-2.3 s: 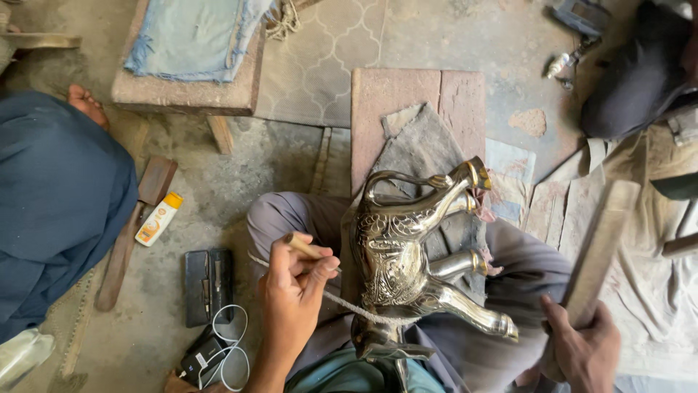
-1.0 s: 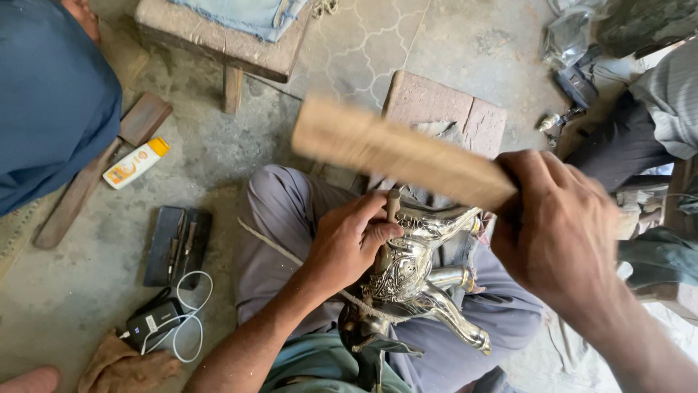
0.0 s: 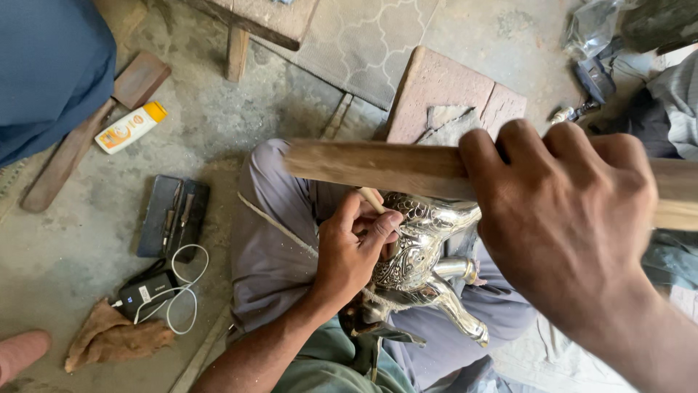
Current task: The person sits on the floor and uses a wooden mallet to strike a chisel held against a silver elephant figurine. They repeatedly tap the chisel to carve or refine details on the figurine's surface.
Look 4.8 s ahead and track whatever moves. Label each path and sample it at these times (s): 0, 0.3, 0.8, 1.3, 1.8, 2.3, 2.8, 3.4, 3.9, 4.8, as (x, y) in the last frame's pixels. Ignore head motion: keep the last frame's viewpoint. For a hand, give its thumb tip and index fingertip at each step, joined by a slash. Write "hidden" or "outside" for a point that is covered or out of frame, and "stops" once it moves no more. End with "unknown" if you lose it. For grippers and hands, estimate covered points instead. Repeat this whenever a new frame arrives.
long flat wooden mallet: (480, 177) (438, 171) (442, 183) (484, 208) (451, 213) (462, 217) (477, 215) (482, 212) (501, 234) (525, 247)
small chisel: (381, 210) (374, 214) (374, 216) (368, 224) hidden hidden hidden hidden hidden hidden
left hand: (397, 215)/(385, 210) (392, 219)/(383, 212) (389, 220)/(379, 218) (386, 226)/(379, 225) (388, 233)/(381, 227) (388, 232)/(382, 223) (390, 230)/(383, 228) (398, 228)/(386, 226) (390, 239)/(381, 234) (398, 242)/(388, 229)
right hand: (497, 157)/(491, 148) (496, 164)/(477, 144) (484, 176)/(473, 157) (474, 191)/(482, 183) (477, 194)/(474, 181) (493, 210)/(493, 194) (510, 198)/(517, 190) (528, 195)/(529, 184) (541, 225)/(545, 211) (557, 252)/(572, 235)

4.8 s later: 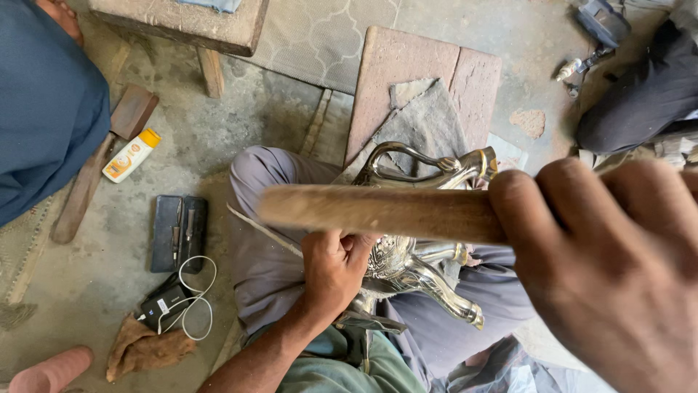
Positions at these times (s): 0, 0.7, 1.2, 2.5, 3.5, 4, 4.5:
long flat wooden mallet: (480, 216) (458, 227) (460, 224) (492, 241) (492, 222) (489, 247) (496, 227)
small chisel: hidden hidden hidden hidden hidden (377, 222) (347, 223)
left hand: (375, 228)/(365, 217) (375, 230)/(371, 226) (377, 233)/(361, 228) (385, 235)/(374, 218) (387, 234)/(381, 211) (388, 237)/(386, 214) (399, 233)/(391, 214)
right hand: (515, 218)/(525, 197) (520, 214)/(517, 184) (525, 224)/(530, 200) (543, 249)/(547, 206) (556, 220)/(561, 203) (537, 235)/(544, 217) (533, 214)/(544, 208)

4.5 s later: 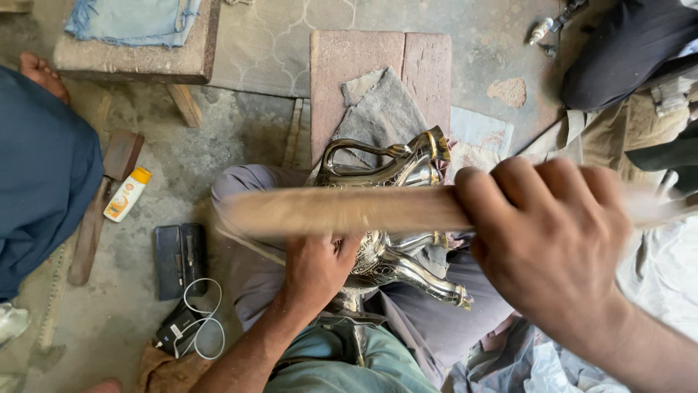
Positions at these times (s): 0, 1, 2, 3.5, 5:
long flat wooden mallet: (436, 207) (534, 267) (597, 227) (450, 132) (452, 187)
small chisel: (313, 225) (255, 236) (339, 203) (344, 199) (334, 208)
left hand: (365, 226)/(354, 209) (272, 244)/(254, 227) (361, 211)/(344, 191) (361, 208)/(349, 205) (351, 209)/(342, 202)
right hand: (472, 189)/(479, 181) (485, 288)/(494, 287) (521, 266)/(555, 268) (496, 178)/(479, 155) (505, 191)/(495, 166)

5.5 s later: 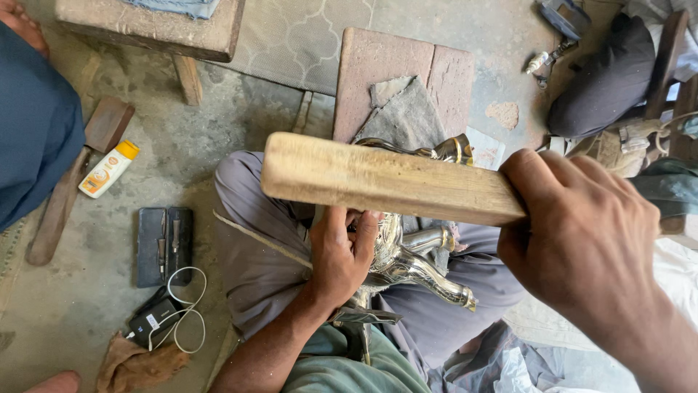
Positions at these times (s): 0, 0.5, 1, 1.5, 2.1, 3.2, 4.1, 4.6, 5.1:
long flat wooden mallet: (458, 191) (503, 198) (543, 208) (542, 190) (594, 139) (535, 186) (536, 207) (582, 179) (526, 202)
small chisel: (362, 205) (361, 203) (399, 203) (396, 200) (392, 196) (393, 189) (379, 200) (381, 200) (376, 197)
left hand: (376, 210)/(368, 197) (376, 206)/(370, 195) (409, 210)/(405, 189) (409, 208)/(405, 192) (406, 204)/(401, 190) (408, 199)/(403, 184) (396, 209)/(387, 195) stops
right hand: (529, 199)/(524, 181) (544, 205)/(545, 189) (553, 222)/(570, 191) (559, 189)/(560, 175) (555, 189)/(551, 163) (552, 192)/(553, 177) (559, 227)/(575, 167) (544, 221)/(557, 177) (554, 222)/(554, 162)

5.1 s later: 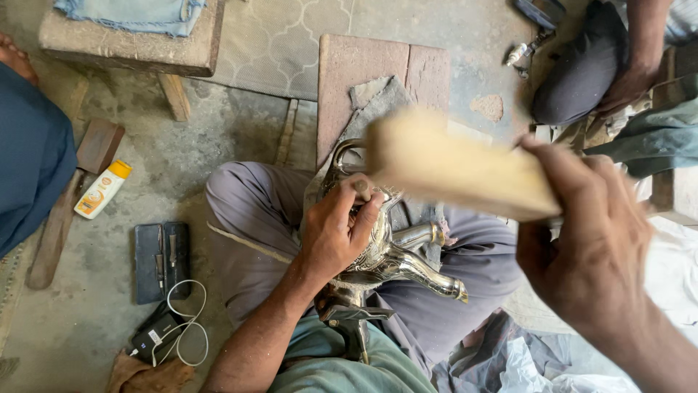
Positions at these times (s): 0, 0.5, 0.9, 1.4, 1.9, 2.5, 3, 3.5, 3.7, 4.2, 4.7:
long flat wooden mallet: (507, 183) (508, 198) (509, 198) (498, 192) (519, 164) (510, 163) (494, 146) (502, 165) (503, 171) (507, 178) (515, 190)
small chisel: (363, 191) hidden hidden hidden (339, 186) (362, 199) (356, 196) hidden hidden hidden hidden
left hand: (380, 200)/(373, 187) (379, 200)/(370, 188) (380, 200)/(370, 191) (376, 202)/(368, 188) (357, 185)/(349, 178) (377, 202)/(369, 188) (375, 199)/(366, 186) (373, 200)/(364, 185) (369, 201)/(357, 174) (366, 205)/(364, 195) (370, 205)/(366, 199)
right hand: (536, 201)/(529, 141) (546, 196)/(524, 158) (542, 203)/(514, 158) (530, 201)/(505, 158) (553, 196)/(549, 135) (540, 161)/(526, 146) (513, 161)/(513, 135) (535, 162)/(527, 130) (525, 168)/(530, 144) (527, 192)/(533, 165) (522, 190)/(525, 152)

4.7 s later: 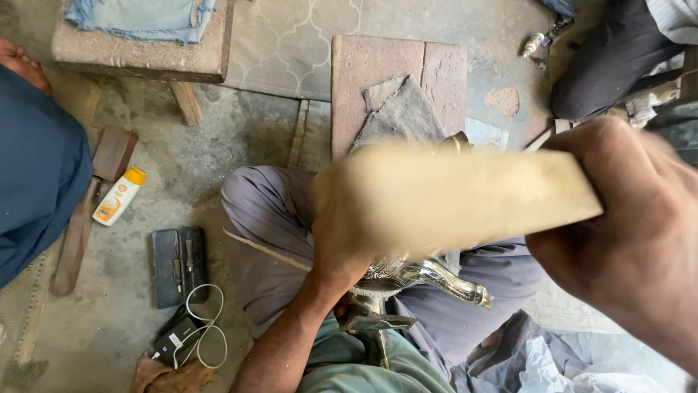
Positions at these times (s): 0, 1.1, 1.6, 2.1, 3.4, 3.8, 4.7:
long flat wooden mallet: (529, 194) (510, 201) (501, 180) (500, 181) (536, 304) (598, 276) (434, 227)
small chisel: hidden hidden hidden hidden (311, 212) (349, 214) hidden
left hand: (377, 207)/(373, 202) (372, 216)/(372, 206) (374, 211)/(366, 196) (382, 215)/(359, 189) (321, 217)/(312, 205) (373, 211)/(359, 207) (364, 211)/(350, 198)
right hand: (537, 194)/(540, 156) (540, 200)/(530, 157) (541, 189)/(528, 152) (511, 199)/(521, 156) (503, 319)/(510, 321) (536, 313)/(567, 294) (439, 200)/(421, 192)

